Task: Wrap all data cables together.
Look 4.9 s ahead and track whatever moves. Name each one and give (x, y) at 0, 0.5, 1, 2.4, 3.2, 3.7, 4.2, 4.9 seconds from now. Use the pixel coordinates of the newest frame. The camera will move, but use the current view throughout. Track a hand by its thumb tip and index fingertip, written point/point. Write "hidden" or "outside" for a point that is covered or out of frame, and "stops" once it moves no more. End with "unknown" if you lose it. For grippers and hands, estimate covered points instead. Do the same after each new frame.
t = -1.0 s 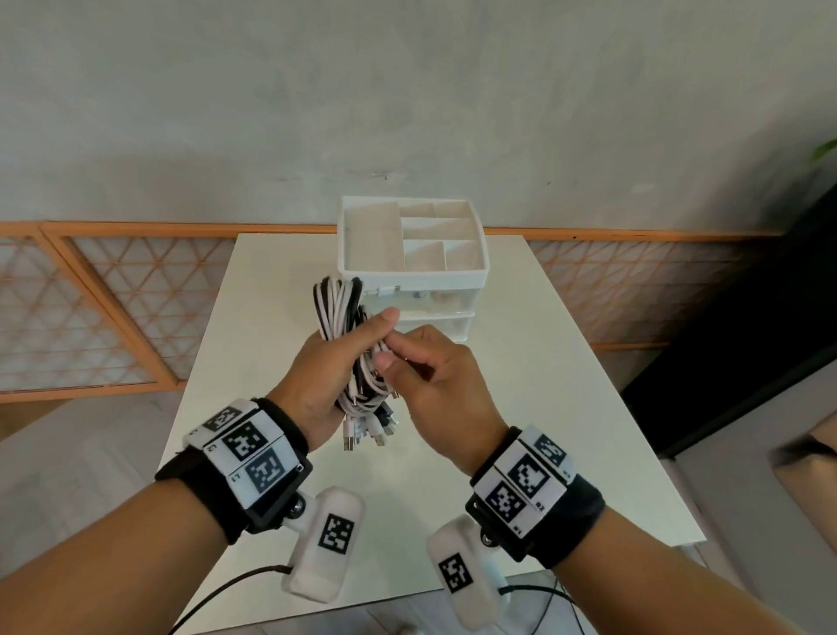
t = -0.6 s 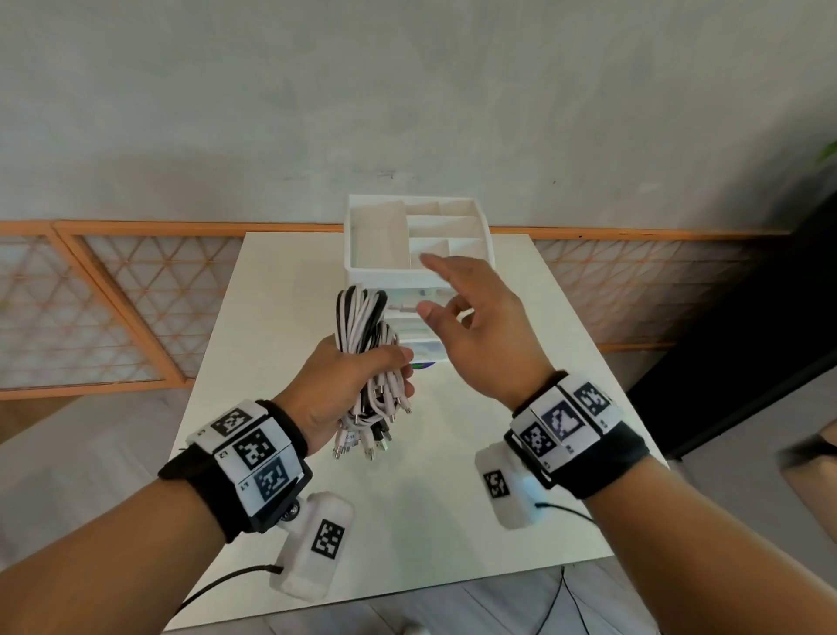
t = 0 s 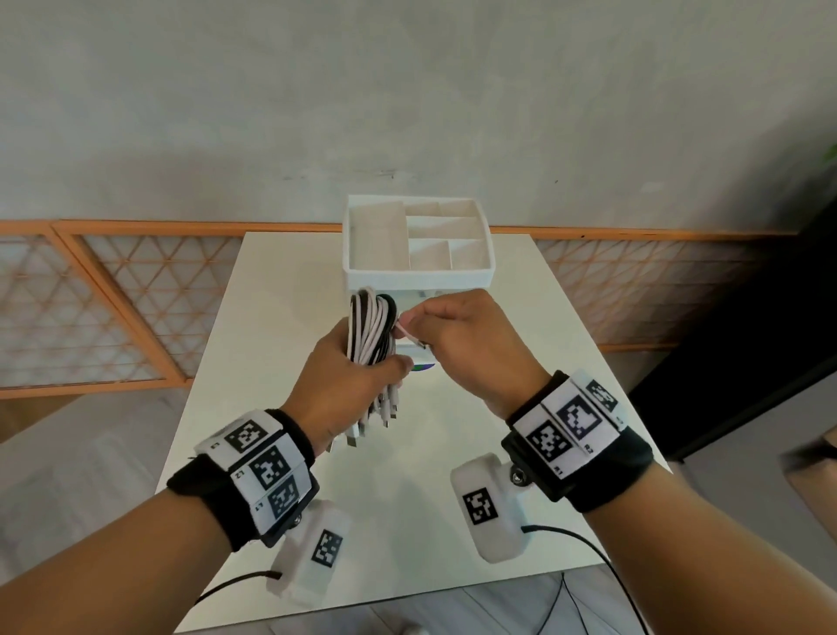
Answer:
bundle of black and white data cables: (371, 360) (371, 364) (357, 351) (352, 323) (434, 281) (435, 286) (412, 303) (395, 321)
left hand: (406, 355)/(397, 339) (434, 381)/(420, 349) (380, 326)/(400, 326) (385, 311)/(387, 309) (458, 274)/(458, 264) (459, 286)/(464, 270) (442, 309)/(450, 291) (417, 319)/(402, 306)
right hand: (411, 316)/(397, 331) (405, 342)/(401, 342) (406, 328)/(397, 317) (377, 335)/(365, 325) (419, 323)/(437, 237) (430, 325)/(454, 239) (394, 346)/(397, 292) (396, 361)/(405, 317)

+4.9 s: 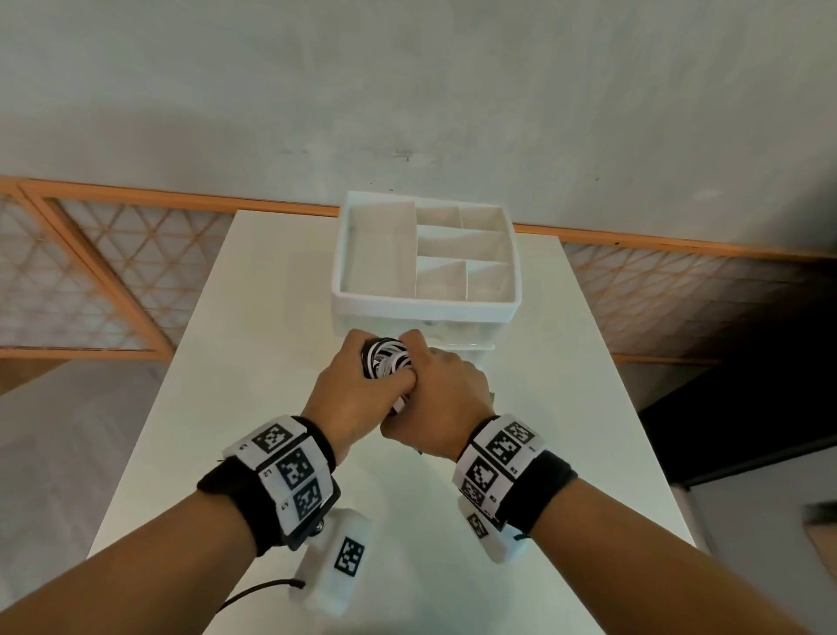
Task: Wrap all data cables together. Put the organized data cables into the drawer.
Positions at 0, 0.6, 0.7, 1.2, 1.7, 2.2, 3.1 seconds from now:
bundle of black and white data cables: (388, 369) (394, 384) (402, 389) (470, 378) (463, 356) (392, 378) (426, 389)
clear plastic organizer drawer: hidden (425, 371) (425, 371) (423, 366) (408, 371) (386, 391) (386, 391)
left hand: (416, 380)/(399, 351) (411, 401)/(400, 369) (422, 402)/(407, 367) (424, 353)/(422, 355) (427, 410)/(428, 403) (380, 433)/(392, 428) (399, 393)/(394, 394)
right hand: (387, 416)/(402, 360) (393, 431)/(401, 374) (401, 433)/(410, 381) (459, 408)/(475, 350) (451, 392)/(467, 331) (406, 416)/(396, 350) (412, 457)/(407, 401)

